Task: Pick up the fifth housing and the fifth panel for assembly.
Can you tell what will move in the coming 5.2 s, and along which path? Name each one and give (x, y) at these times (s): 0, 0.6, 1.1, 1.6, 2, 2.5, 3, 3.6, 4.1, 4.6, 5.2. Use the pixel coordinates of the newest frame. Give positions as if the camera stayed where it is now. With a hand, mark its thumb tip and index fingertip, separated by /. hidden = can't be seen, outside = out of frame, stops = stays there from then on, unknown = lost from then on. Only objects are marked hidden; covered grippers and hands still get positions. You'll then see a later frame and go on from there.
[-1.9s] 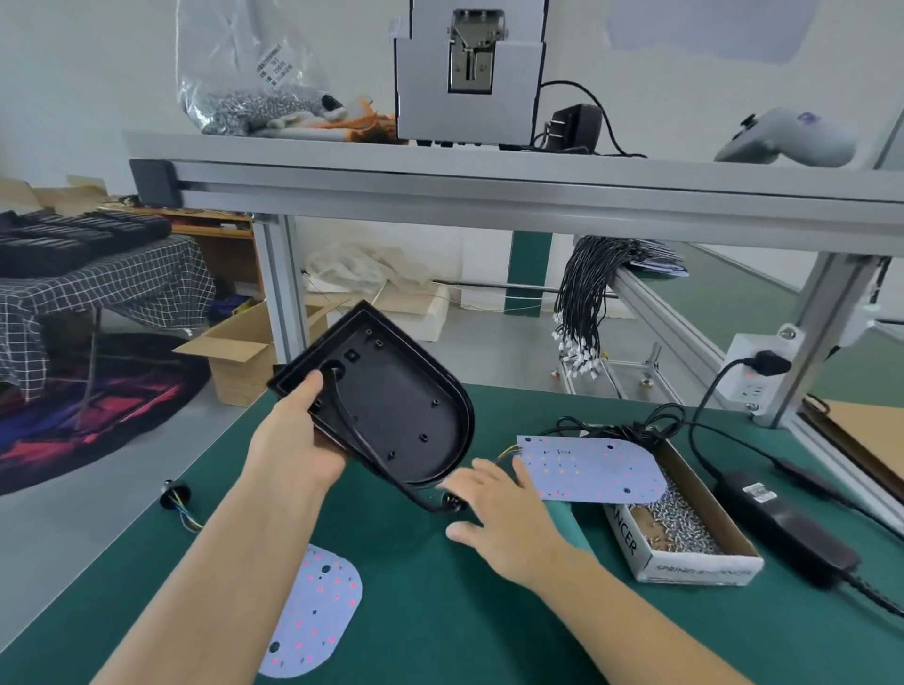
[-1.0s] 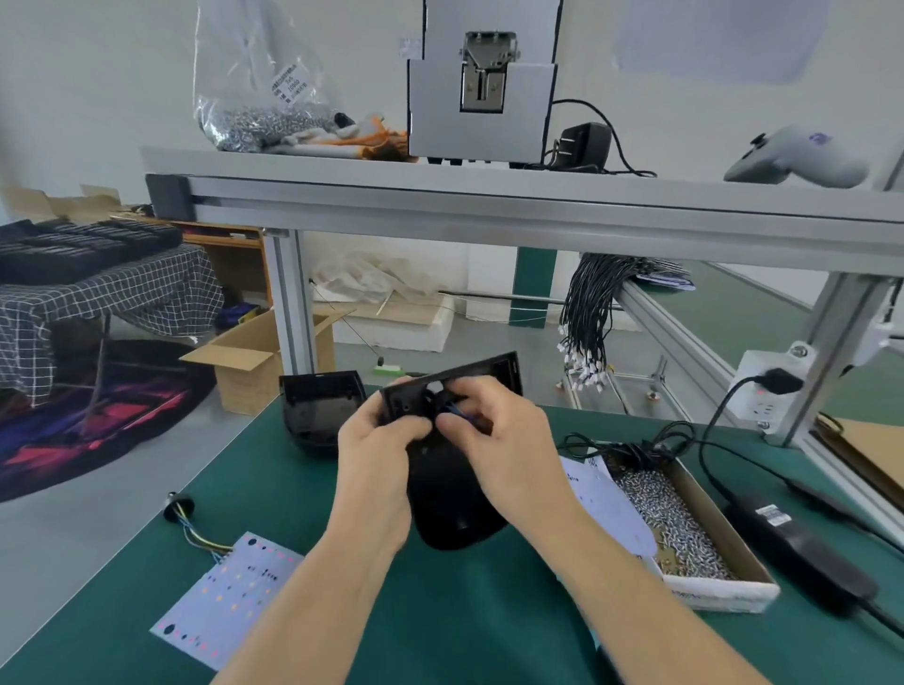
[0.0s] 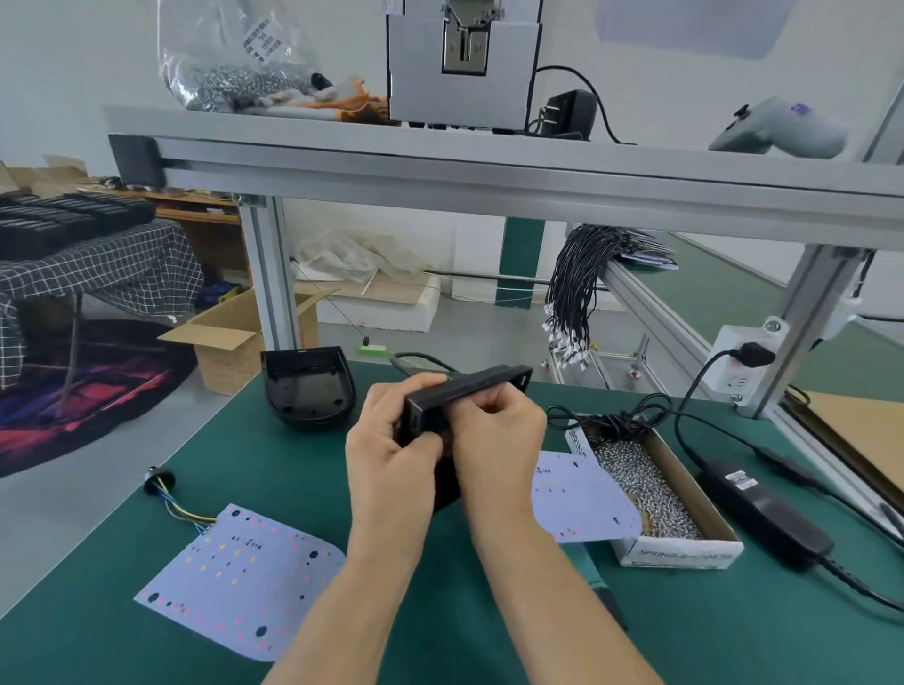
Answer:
black plastic housing: (445, 431) (441, 455) (462, 467) (470, 475) (413, 486) (428, 484) (428, 503) (447, 486) (448, 497) (444, 507) (469, 518)
white LED panel with cable: (579, 499) (590, 499) (573, 592) (491, 568) (478, 515) (480, 536) (454, 468) (448, 484) (446, 497) (447, 507) (471, 514)
left hand: (435, 453)/(457, 385) (432, 444)/(440, 392) (449, 407)/(459, 384) (451, 440)/(465, 409) (407, 416)/(407, 403) (395, 396)/(409, 402) (381, 382)/(417, 402) (422, 402)/(434, 412) (426, 406)/(426, 422) (431, 420)/(430, 412) (437, 430)/(447, 420)
right hand: (445, 400)/(455, 412) (424, 426)/(414, 418) (455, 371)/(428, 397) (490, 354)/(497, 360) (530, 380)/(535, 394) (492, 508)/(507, 497) (505, 460)/(485, 460) (514, 468)/(523, 482) (483, 427)/(475, 422) (474, 425)/(472, 420) (486, 425)/(480, 424)

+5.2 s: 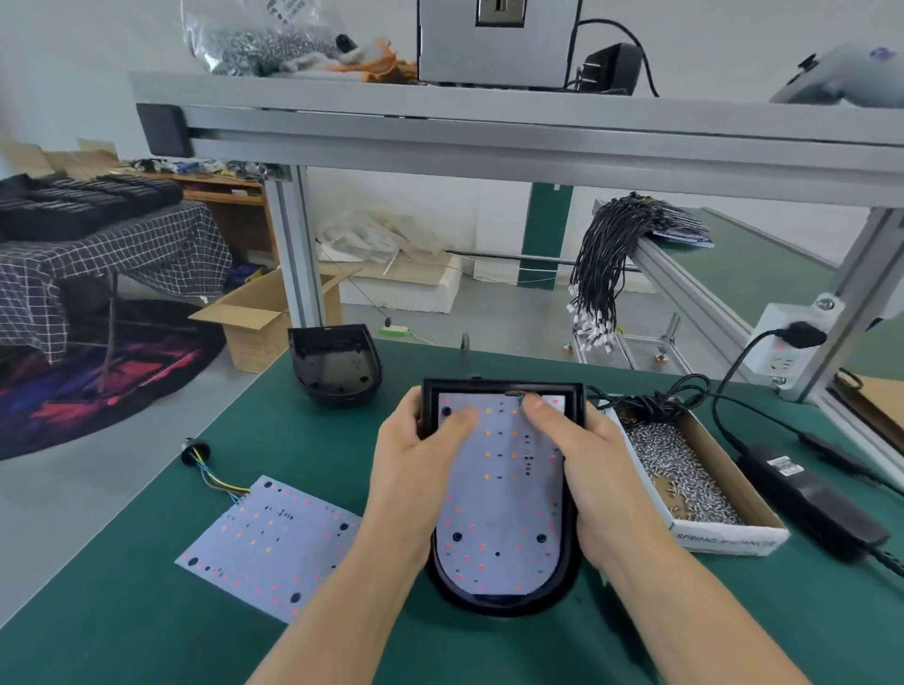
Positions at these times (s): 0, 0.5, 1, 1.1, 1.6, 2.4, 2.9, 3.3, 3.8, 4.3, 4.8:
black plastic housing: (501, 494) (490, 494) (506, 516) (508, 516) (497, 526) (505, 526) (511, 522) (505, 536) (492, 539) (501, 523) (497, 524)
white LED panel with cable: (500, 491) (491, 492) (509, 513) (510, 513) (497, 523) (511, 535) (515, 534) (514, 552) (490, 568) (512, 542) (500, 548)
left hand: (468, 406)/(479, 395) (484, 426)/(488, 407) (514, 450)/(519, 422) (506, 440)/(519, 420) (513, 453)/(516, 420) (527, 454)/(535, 435) (516, 466)/(525, 432) (519, 469)/(534, 440) (501, 491)/(518, 464) (502, 470)/(510, 439) (485, 482)/(505, 445)
right hand: (520, 402)/(514, 400) (514, 409)/(506, 401) (503, 392)/(464, 405) (515, 391)/(518, 411) (511, 382)/(512, 416) (516, 372)/(509, 393) (527, 347)/(522, 367) (507, 359)/(507, 380) (514, 356)/(518, 377) (510, 381)/(493, 405) (501, 383)/(493, 409)

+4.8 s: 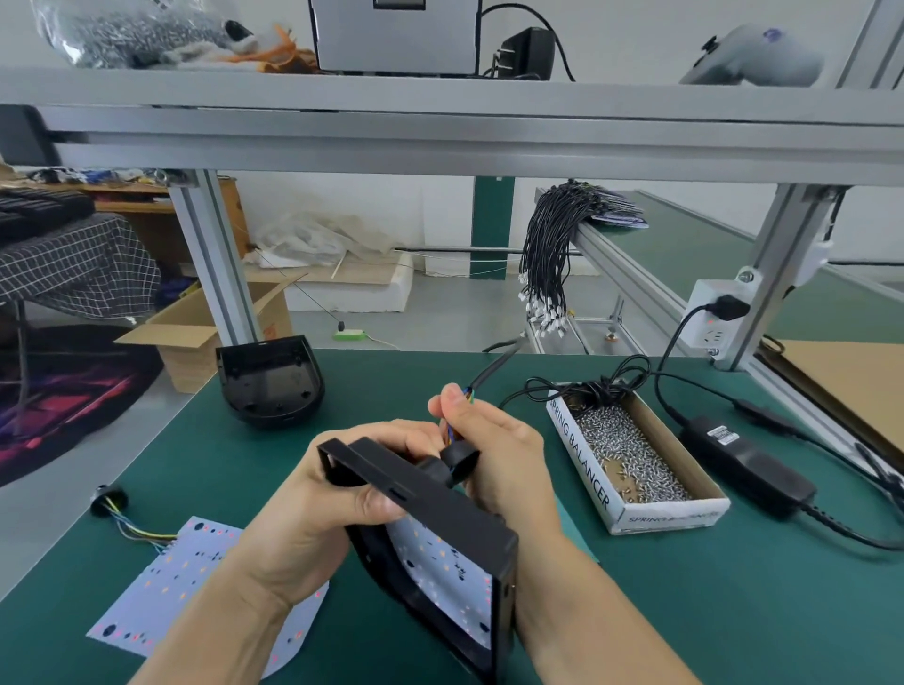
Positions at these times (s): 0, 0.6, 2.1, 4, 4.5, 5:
black plastic housing: (431, 554) (434, 563) (409, 570) hidden (365, 559) (355, 561)
white LED panel with cable: (442, 573) (450, 568) (420, 595) hidden hidden (359, 575)
left hand: (410, 513)/(440, 461) (422, 488)/(447, 432) (393, 534)/(391, 498) unknown
right hand: (438, 390)/(430, 420) (440, 378)/(418, 406) (433, 472)/(399, 478) (371, 437)/(370, 453) (392, 438)/(373, 465) (411, 464)/(369, 470)

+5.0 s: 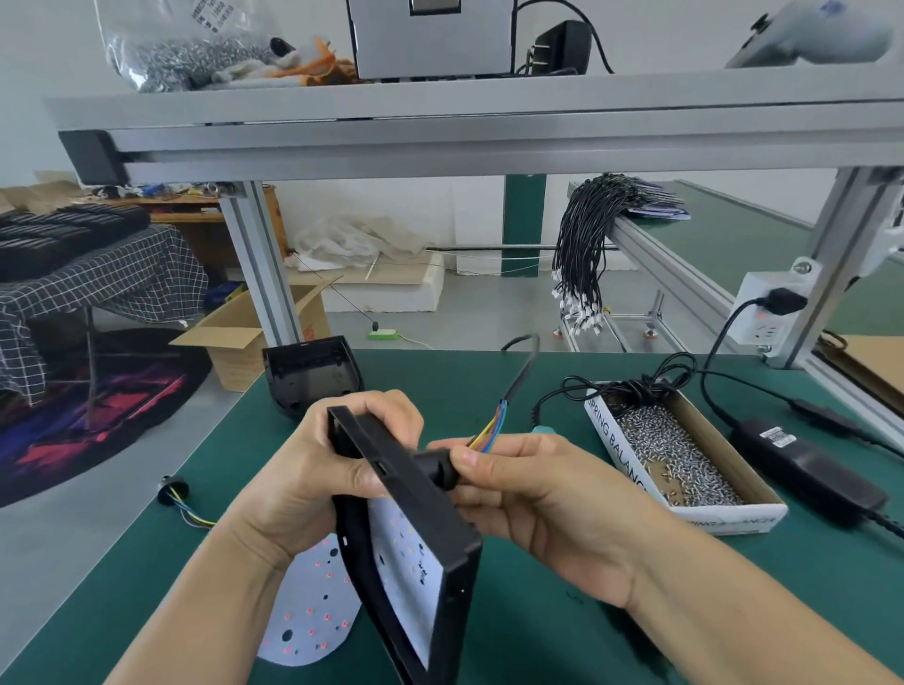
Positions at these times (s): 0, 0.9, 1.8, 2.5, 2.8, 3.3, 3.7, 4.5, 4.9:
black plastic housing: (403, 554) (429, 574) (444, 560) (426, 546) (419, 540) (476, 496) (497, 503) (490, 526) (480, 524)
white LED panel with cable: (407, 568) (433, 595) (454, 578) (470, 531) (477, 510) (490, 474) (508, 495) (493, 528) (482, 530)
teal electric screwdriver: (616, 583) (616, 583) (616, 583) (616, 583) (616, 583) (616, 583) (616, 583) (616, 583) (587, 530)
left hand: (405, 491)/(404, 458) (433, 528)/(426, 480) (445, 512)/(434, 470) unknown
right hand: (454, 462)/(412, 467) (470, 480)/(433, 492) (451, 469)/(436, 479) (377, 424)/(383, 440) (395, 432)/(410, 457) (507, 395)/(469, 407) (497, 447)/(484, 413) (489, 477)/(493, 463) (574, 535)/(608, 518)

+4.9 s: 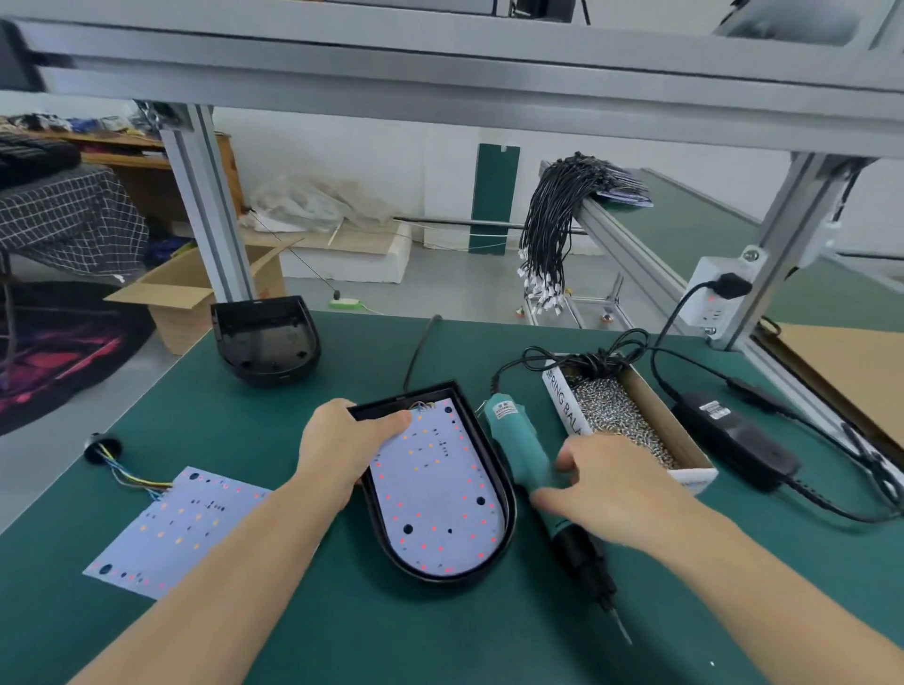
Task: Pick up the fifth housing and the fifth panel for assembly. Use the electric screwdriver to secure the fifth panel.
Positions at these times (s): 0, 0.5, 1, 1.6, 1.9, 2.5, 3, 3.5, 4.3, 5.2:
black plastic housing: (435, 483) (432, 483) (442, 494) (445, 498) (474, 484) stops
white LED panel with cable: (436, 486) (434, 487) (445, 496) (449, 499) (475, 485) stops
teal electric screwdriver: (540, 483) (604, 417) (788, 301) (865, 278) outside outside outside outside outside (781, 244)
left hand: (407, 415)/(381, 428) (415, 433)/(372, 397) (418, 437)/(406, 428) (415, 433)/(394, 430) (493, 359)/(497, 340) (621, 433)/(627, 444) (638, 416)/(646, 414) (640, 412)/(642, 408) (623, 380)/(625, 377) (529, 401)/(537, 394)
right hand: (525, 496)/(558, 481) (558, 438)/(564, 419) (684, 329)/(708, 318) (759, 292)/(790, 288) (754, 306)/(796, 302) (764, 328)/(800, 331) (768, 327)/(804, 331) (764, 319)/(801, 325) (782, 294)/(830, 308) (677, 230)/(722, 274)

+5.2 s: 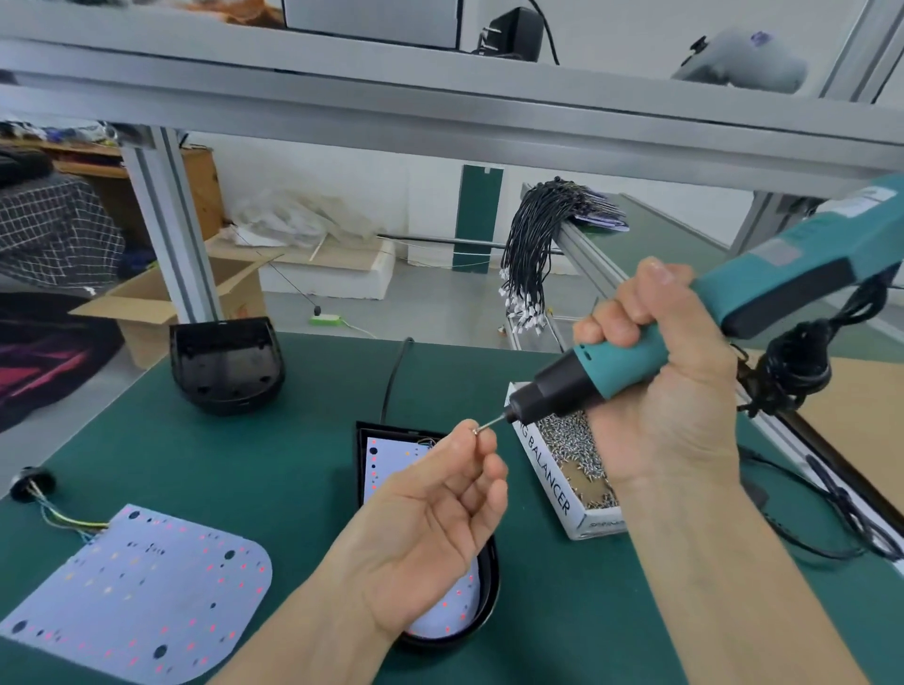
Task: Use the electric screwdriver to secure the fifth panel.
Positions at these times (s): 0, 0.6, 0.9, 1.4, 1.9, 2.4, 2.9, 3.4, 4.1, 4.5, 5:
black plastic housing: (427, 537) (427, 537) (427, 537) (427, 537) (427, 537) (426, 535) (427, 538) (427, 540) (426, 539) (418, 539) (407, 503)
white LED panel with cable: (421, 537) (421, 537) (421, 537) (421, 537) (421, 537) (422, 537) (422, 540) (422, 541) (422, 543) (416, 542) (402, 494)
teal electric screwdriver: (713, 308) (717, 307) (693, 324) (688, 324) (688, 336) (614, 369) (593, 371) (581, 374) (546, 345) (665, 341) (811, 356)
small silver screw: (476, 431) (479, 429) (469, 421) (476, 424) (477, 423) (461, 466) (458, 473) (455, 472) (449, 469) hidden hidden
left hand: (485, 442)/(494, 434) (481, 438)/(490, 428) (470, 430)/(485, 419) (476, 438)/(494, 426) (475, 464)/(436, 392) (417, 478)/(381, 464) (394, 495)/(385, 478) (395, 496)/(387, 478) (396, 496)/(388, 478) (397, 478)/(362, 456) (586, 452)/(586, 455)
right hand: (631, 271)/(675, 317) (614, 287)/(656, 315) (609, 291)/(649, 334) (610, 294)/(651, 338) (619, 298)/(654, 344) (542, 352)/(578, 379) (527, 358)/(558, 380) (516, 361)/(545, 383) (505, 377)/(499, 362) (692, 314)/(644, 331) (827, 299)/(782, 331)

